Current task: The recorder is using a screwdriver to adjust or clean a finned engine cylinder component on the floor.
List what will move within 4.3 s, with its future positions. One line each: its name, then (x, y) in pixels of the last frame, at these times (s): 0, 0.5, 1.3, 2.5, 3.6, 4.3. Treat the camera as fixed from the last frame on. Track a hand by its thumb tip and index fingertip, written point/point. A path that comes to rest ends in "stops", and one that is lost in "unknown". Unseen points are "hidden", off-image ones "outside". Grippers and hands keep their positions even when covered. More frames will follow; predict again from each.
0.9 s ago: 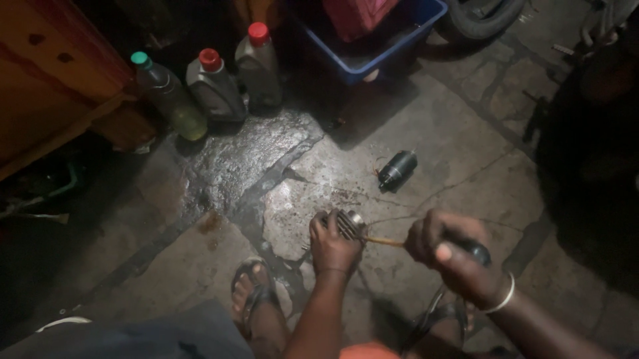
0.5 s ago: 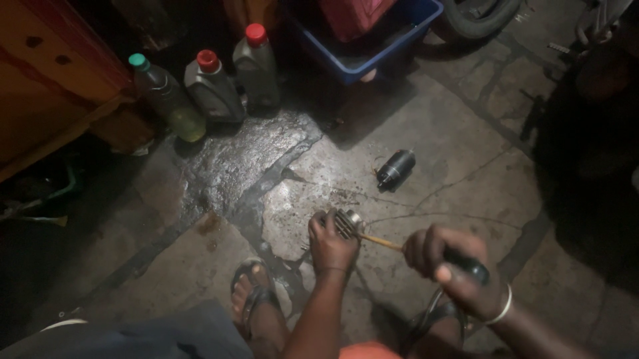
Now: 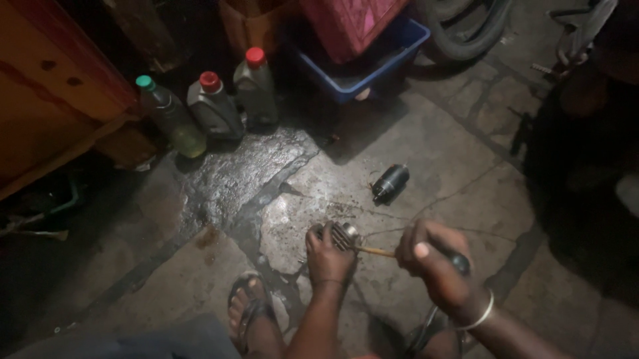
long screwdriver with yellow shaft and dark green handle: (409, 256) (411, 262) (413, 278) (409, 270) (401, 291) (398, 299)
right hand: (418, 245)/(421, 260) (425, 262)/(428, 271) (421, 280)/(427, 287) (441, 287)/(441, 291) (422, 324)/(430, 327) (409, 353)/(428, 337)

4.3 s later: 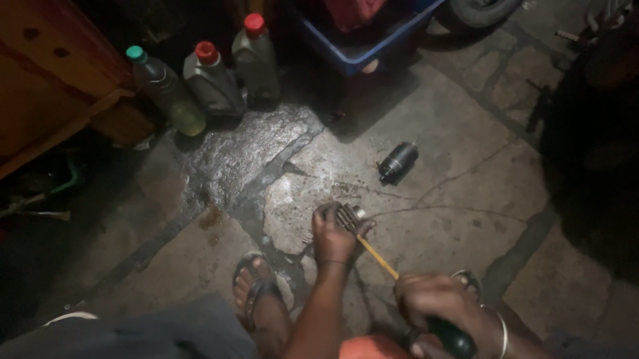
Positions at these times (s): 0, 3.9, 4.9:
long screwdriver with yellow shaft and dark green handle: (406, 286) (443, 274) hidden
right hand: (417, 343)/(437, 325) (479, 300)/(462, 291) unknown

